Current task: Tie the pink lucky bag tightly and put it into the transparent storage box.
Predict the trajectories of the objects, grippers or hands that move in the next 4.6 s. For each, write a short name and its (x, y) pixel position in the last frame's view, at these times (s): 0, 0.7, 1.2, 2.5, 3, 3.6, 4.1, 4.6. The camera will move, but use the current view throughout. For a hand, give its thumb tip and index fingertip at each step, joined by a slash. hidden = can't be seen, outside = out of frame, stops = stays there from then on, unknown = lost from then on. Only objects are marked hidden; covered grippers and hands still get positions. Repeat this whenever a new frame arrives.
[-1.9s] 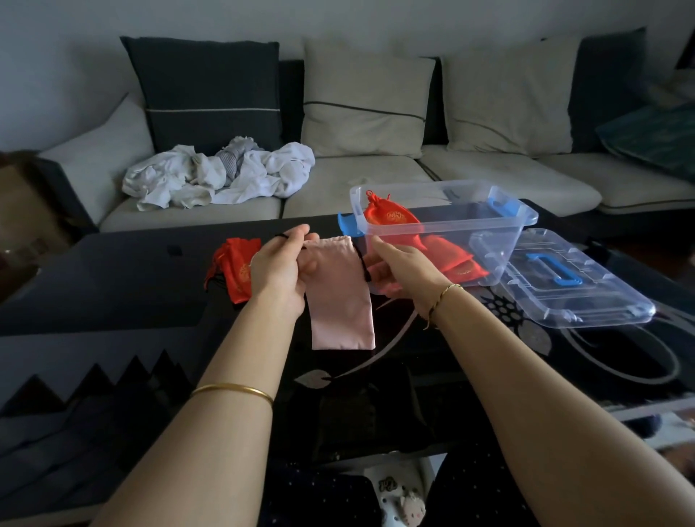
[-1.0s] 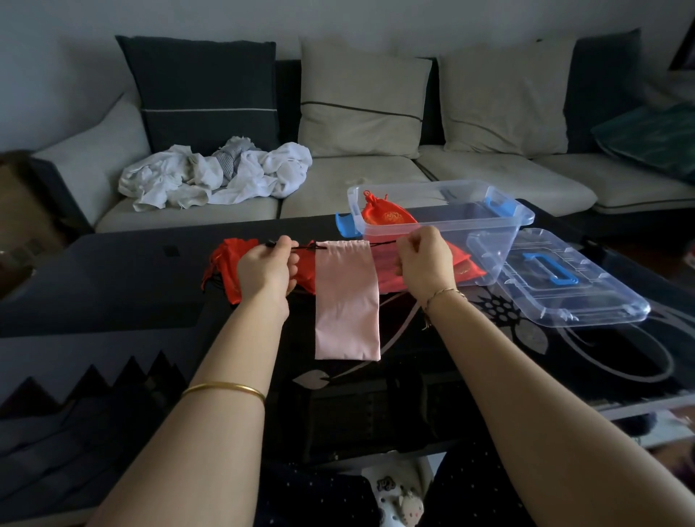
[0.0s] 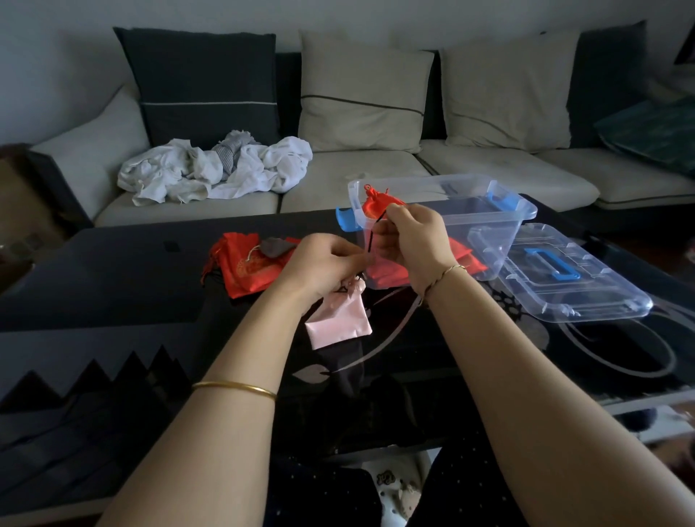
pink satin drawstring bag: (340, 317) (351, 322) (360, 318) (373, 310) (349, 300) (370, 317) (388, 311) (386, 313)
left hand: (372, 257)/(372, 264) (344, 248)/(349, 249) (332, 247)/(337, 241) (328, 232)/(327, 244) (304, 222)/(319, 222) (374, 260)/(371, 269) (352, 254)/(362, 269) (350, 249)/(356, 256)
right hand: (388, 211)/(379, 221) (353, 260)/(356, 250) (357, 252)/(353, 259) (374, 242)/(376, 261) (397, 248)/(401, 264) (374, 236)/(380, 256) (365, 255)/(367, 243) (369, 264)/(362, 256)

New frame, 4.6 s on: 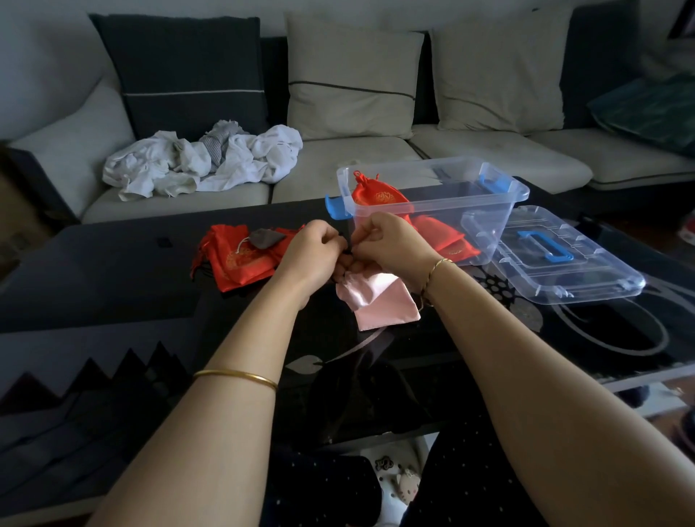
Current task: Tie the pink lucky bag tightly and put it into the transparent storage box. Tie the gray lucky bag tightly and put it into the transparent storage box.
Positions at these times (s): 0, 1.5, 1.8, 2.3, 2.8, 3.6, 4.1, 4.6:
pink satin drawstring bag: (378, 301) (351, 312) (346, 308) (344, 302) (370, 292) (434, 179) (438, 225) (438, 225)
left hand: (339, 237)/(346, 244) (345, 238)/(343, 230) (334, 230)/(333, 230) (319, 228)/(325, 232) (317, 209)/(321, 212) (362, 157)/(368, 153) (336, 155)/(341, 151) (256, 252)/(260, 251)
right hand: (359, 251)/(352, 244) (349, 241)/(350, 249) (351, 238)/(347, 248) (379, 243)/(370, 247) (372, 264)/(386, 263) (459, 170)/(467, 168) (440, 173)/(450, 176) (290, 240)/(287, 236)

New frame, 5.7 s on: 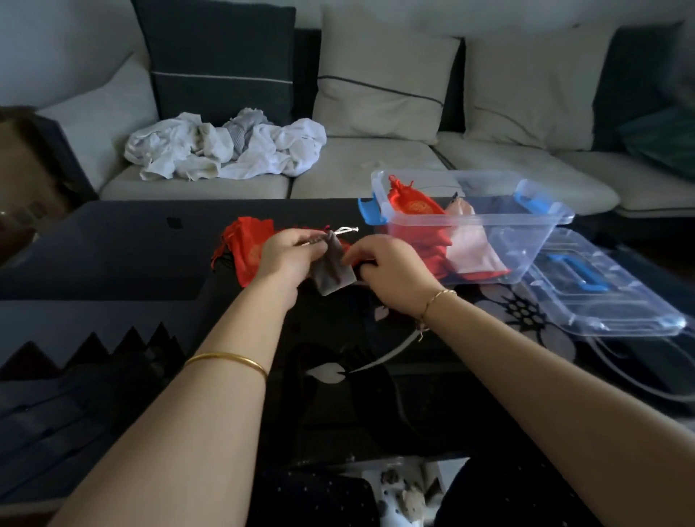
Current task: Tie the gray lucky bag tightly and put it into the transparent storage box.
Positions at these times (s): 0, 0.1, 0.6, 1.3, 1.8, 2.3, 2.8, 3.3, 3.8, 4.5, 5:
small gray drawstring bag: (331, 267) (351, 279) (364, 289) (391, 290) (410, 242) (391, 308) (394, 313) (397, 300) (397, 310) (385, 296) (393, 293)
left hand: (320, 245)/(325, 233) (342, 256)/(348, 241) (367, 264)/(372, 257) (352, 260)/(354, 274) (349, 218)/(358, 228) (380, 258)/(384, 263) (392, 262)/(391, 269) (383, 262)/(382, 258) (384, 271)/(385, 255) (370, 245)/(377, 243) (387, 242)/(392, 244)
right hand: (361, 261)/(337, 255) (393, 253)/(375, 235) (404, 262)/(396, 274) (423, 258)/(419, 271) (409, 280)/(409, 285) (407, 247)/(400, 261) (393, 261)/(381, 269) (396, 260)/(401, 275) (383, 273)/(378, 271) (382, 254)/(381, 260) (394, 252)/(388, 258)

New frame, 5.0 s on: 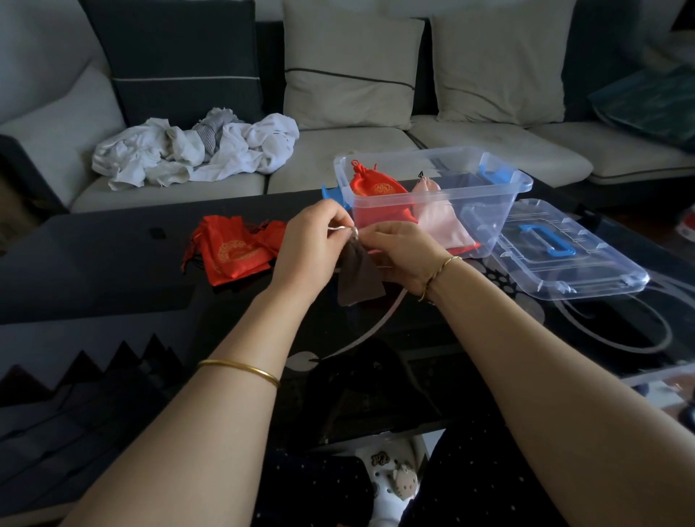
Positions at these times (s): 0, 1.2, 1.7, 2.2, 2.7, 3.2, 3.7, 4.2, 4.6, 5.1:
small gray drawstring bag: (358, 276) (351, 261) (364, 282) (364, 279) (341, 275) (342, 283) (341, 277) (348, 280) (359, 270) (361, 253)
left hand: (346, 226)/(351, 227) (340, 208)/(340, 224) (349, 248)/(355, 243) (350, 240)/(353, 243) (335, 234)/(337, 236) (325, 241)/(316, 217) (338, 234)/(342, 235) (338, 230)/(340, 238) (322, 235)/(331, 237) (329, 220)/(334, 231)
right hand: (354, 236)/(348, 242) (369, 242)/(365, 252) (361, 223)/(360, 240) (360, 240)/(351, 236) (336, 246)/(339, 243) (344, 238)/(338, 240) (349, 242)/(345, 244) (355, 247)/(346, 244) (373, 248)/(368, 229) (381, 251)/(374, 237)

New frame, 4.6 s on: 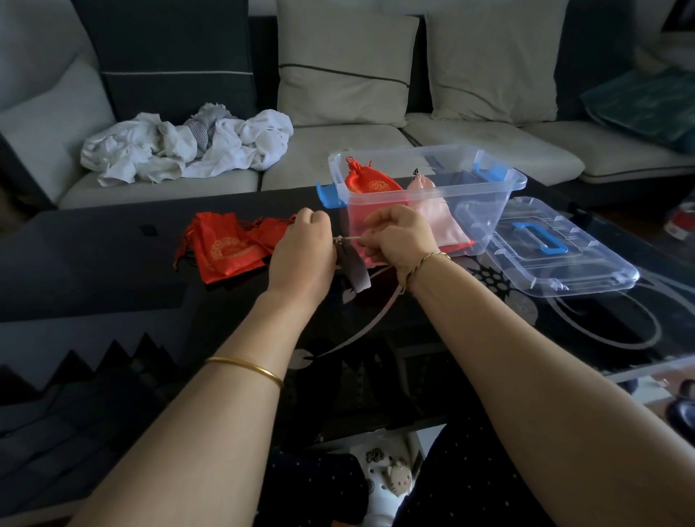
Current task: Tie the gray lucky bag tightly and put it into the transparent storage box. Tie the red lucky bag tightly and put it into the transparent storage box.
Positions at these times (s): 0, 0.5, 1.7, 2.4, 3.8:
small gray drawstring bag: (354, 267) (356, 251) (425, 232) stops
small red drawstring bag: (267, 234) (267, 234) (267, 234) (262, 236) (328, 300)
red drawstring bag with gold emblem: hidden hidden hidden (266, 253) (293, 310)
left hand: (317, 232)/(326, 234) (324, 217)/(329, 228) (297, 200)/(304, 195) (254, 260)/(258, 251) (316, 276)/(329, 267)
right hand: (368, 245)/(363, 226) (376, 248)/(369, 234) (421, 154)/(416, 152) (284, 245)/(292, 244) (356, 289)/(346, 263)

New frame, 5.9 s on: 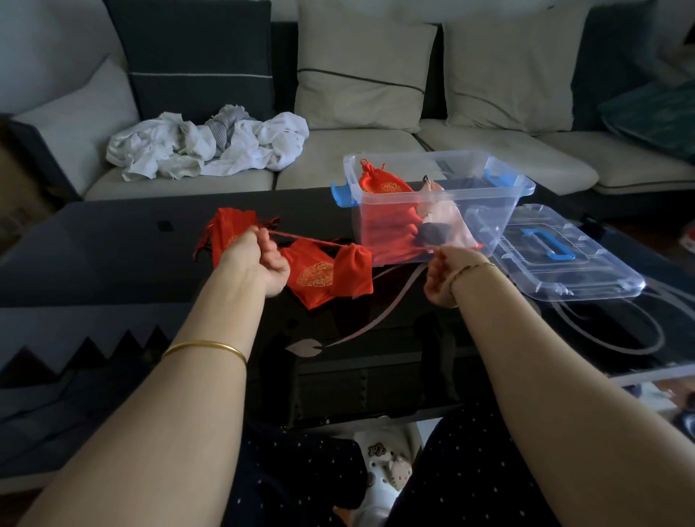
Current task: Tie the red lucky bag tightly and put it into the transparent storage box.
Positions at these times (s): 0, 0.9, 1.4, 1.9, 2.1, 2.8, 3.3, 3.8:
small red drawstring bag: (353, 272) (358, 296) (344, 283) (357, 301) (356, 303) (358, 275) (357, 284) (374, 297)
left hand: (262, 227)/(267, 234) (365, 216)/(370, 220) (357, 226)/(362, 219) (356, 228)/(369, 211) (352, 226)/(360, 212) (305, 226)/(316, 239) (309, 218)/(310, 229) (375, 252)/(370, 262)
right hand: (431, 245)/(434, 248) (381, 193)/(366, 223) (358, 240)/(368, 261) (353, 238)/(343, 246) (359, 234)/(355, 247) (404, 213)/(404, 225) (410, 230)/(415, 240) (385, 193)/(373, 209)

